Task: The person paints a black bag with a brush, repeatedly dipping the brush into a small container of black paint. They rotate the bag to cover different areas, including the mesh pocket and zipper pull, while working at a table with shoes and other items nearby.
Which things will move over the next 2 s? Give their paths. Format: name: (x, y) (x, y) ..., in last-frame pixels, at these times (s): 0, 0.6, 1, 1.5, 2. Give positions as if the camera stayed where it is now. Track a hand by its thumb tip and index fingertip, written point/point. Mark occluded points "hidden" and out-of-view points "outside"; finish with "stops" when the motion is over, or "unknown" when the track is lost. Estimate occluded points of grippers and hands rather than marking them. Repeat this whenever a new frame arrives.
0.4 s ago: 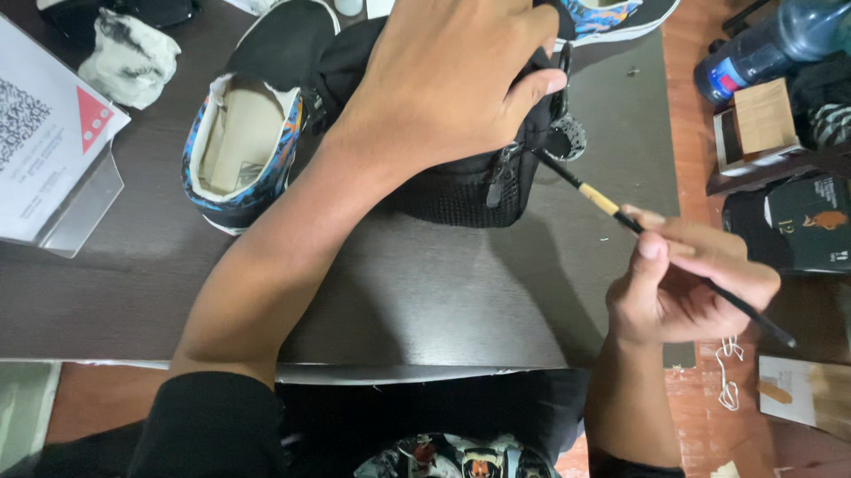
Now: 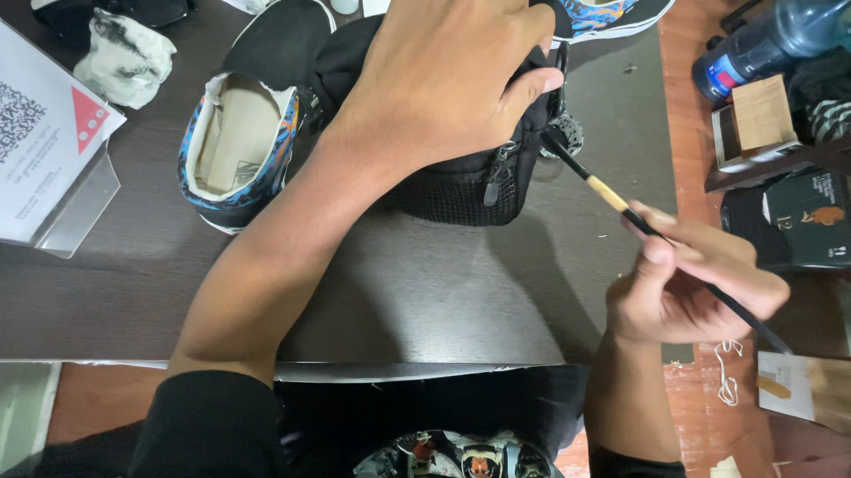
black paintbrush with gold band: (665, 242) (627, 256) (610, 274) (605, 261) (628, 273)
right hand: (659, 235)/(694, 252) (610, 253)/(629, 264) (584, 272)/(607, 284) (584, 260)/(600, 267) (602, 266)/(629, 276)

